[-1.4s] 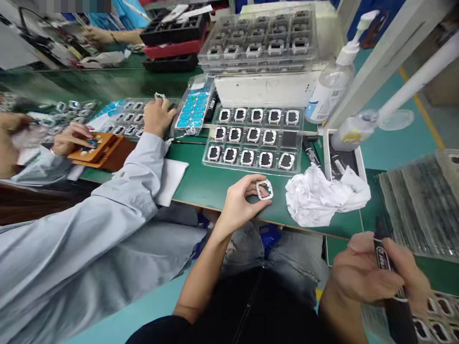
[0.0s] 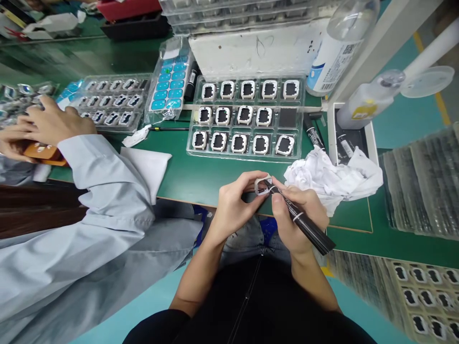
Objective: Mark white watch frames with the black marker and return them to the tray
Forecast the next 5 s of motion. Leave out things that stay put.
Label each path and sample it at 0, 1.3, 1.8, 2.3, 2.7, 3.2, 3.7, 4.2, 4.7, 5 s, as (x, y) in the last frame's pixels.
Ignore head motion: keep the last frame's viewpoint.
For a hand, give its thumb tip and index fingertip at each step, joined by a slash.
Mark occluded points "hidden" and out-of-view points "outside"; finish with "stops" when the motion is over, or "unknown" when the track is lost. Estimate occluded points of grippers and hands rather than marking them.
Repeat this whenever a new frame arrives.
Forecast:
black marker: (303, 221) (303, 219) (314, 226) (322, 234) (316, 235) (312, 231) (311, 230) (323, 232) (314, 219) (308, 221)
white watch frame: (263, 186) (264, 188) (265, 188) (264, 184) (287, 106) (289, 117) stops
white watch frame: (208, 92) (208, 92) (208, 92) (208, 92) (208, 92) (209, 80) (210, 68) (265, 173) (267, 181) (267, 183)
left hand: (267, 193)/(268, 176) (271, 194)/(269, 177) (278, 203)/(269, 177) (272, 197)/(269, 176) (292, 116)/(289, 98) (213, 87)/(212, 83) (216, 78)/(214, 60) (280, 189)/(269, 163) (277, 196)/(272, 174) (275, 195)/(273, 175)
right hand: (274, 193)/(279, 198) (276, 192)/(278, 199) (280, 201)/(289, 202) (291, 206)/(304, 204) (291, 206)/(299, 206) (287, 205)/(295, 205) (285, 203)/(294, 203) (297, 201)/(310, 201) (286, 191)/(291, 197) (280, 193)/(286, 198)

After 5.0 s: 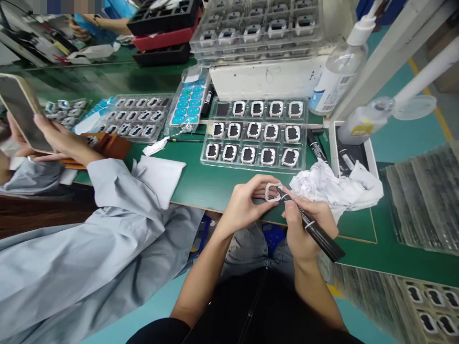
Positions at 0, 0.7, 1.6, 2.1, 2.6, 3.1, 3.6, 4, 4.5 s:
black marker: (313, 227) (309, 227) (308, 227) (316, 231) (317, 238) (312, 235) stops
right hand: (286, 200)/(291, 205) (284, 201)/(289, 204) (283, 201)/(286, 205) (292, 205)/(295, 209) (289, 212)/(297, 211) (285, 211)/(293, 211) (286, 206)/(290, 209) (285, 206)/(290, 208) (288, 208)/(291, 211)

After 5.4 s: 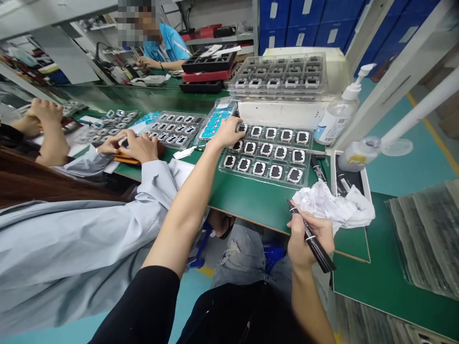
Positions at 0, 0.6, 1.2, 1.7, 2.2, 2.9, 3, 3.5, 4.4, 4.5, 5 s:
black marker: (311, 239) (309, 238) (311, 241) (308, 238) (306, 237) (303, 234) (304, 235) (306, 235) (305, 241) (305, 240) (315, 244)
white watch frame: (256, 132) (258, 129) (262, 164) (275, 204) (276, 204) (276, 204) (276, 204) (276, 205) (272, 205) (273, 205) (264, 184)
left hand: (241, 134)/(242, 123) (257, 137)/(255, 126) (271, 178)/(265, 157) (280, 215)/(282, 199) (279, 214)/(282, 199) (279, 213)/(281, 199) (279, 212)/(282, 199) (278, 213)/(282, 200) (280, 216)/(277, 201) (279, 215)/(277, 201) (271, 192)/(267, 175)
right hand: (294, 213)/(299, 217) (292, 214)/(296, 219) (291, 217)/(299, 219) (286, 214)/(291, 216) (284, 214)/(289, 215) (285, 211)/(286, 212) (285, 210)/(287, 213) (286, 211)/(286, 214) (285, 219)/(289, 215) (284, 219)/(287, 216) (296, 220)/(305, 219)

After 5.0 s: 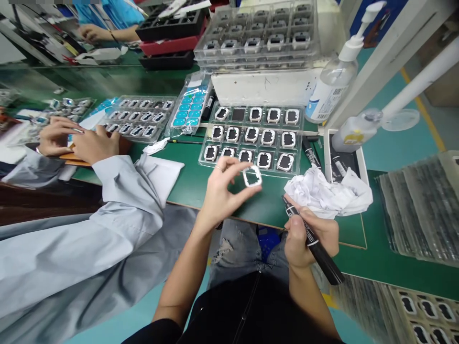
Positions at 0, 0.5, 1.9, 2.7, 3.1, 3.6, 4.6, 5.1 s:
black marker: (313, 243) (311, 239) (313, 241) (304, 232) (299, 235) (300, 234) (305, 236) (306, 235)
white watch frame: (252, 177) (240, 112) stops
white watch frame: (256, 115) (256, 115) (270, 195) (270, 200) stops
left hand: (261, 185)/(254, 166) (240, 120)/(240, 114) (276, 207)/(277, 187) (273, 206)/(278, 190) stops
right hand: (290, 216)/(301, 215) (287, 212)/(294, 215) (288, 213)/(296, 214) (281, 205)/(284, 208) (278, 206)/(280, 206) (280, 206)/(283, 207) (281, 208)/(285, 210) (283, 208)/(285, 211)

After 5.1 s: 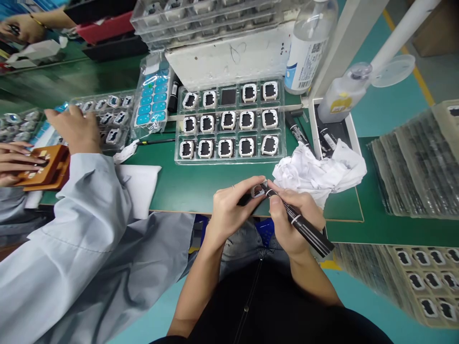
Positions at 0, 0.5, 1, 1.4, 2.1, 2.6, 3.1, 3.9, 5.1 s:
black marker: (299, 222) (304, 224) (300, 225) (298, 223) (304, 228) (304, 227) (308, 226) (302, 222) (305, 214)
white watch frame: (258, 189) (258, 189) (258, 190) (260, 191) (258, 191) (258, 191) (231, 116) hidden (227, 94)
white watch frame: (249, 93) (249, 93) (249, 93) (249, 93) (249, 93) (249, 93) (249, 93) (254, 90) (259, 176)
left hand: (263, 194)/(265, 179) (270, 200)/(264, 178) (265, 196)/(266, 179) (265, 195)/(267, 178) (270, 202)/(263, 179) (272, 206)/(263, 177) (244, 128)/(234, 108) (246, 99)/(251, 87) (273, 198)/(264, 162)
right hand: (272, 196)/(274, 199) (276, 201)/(281, 203) (271, 201)/(274, 201) (272, 198)/(274, 200) (274, 204)/(279, 204) (273, 204)/(280, 203) (280, 200)/(287, 201) (276, 196)/(283, 198) (280, 196)/(287, 205)

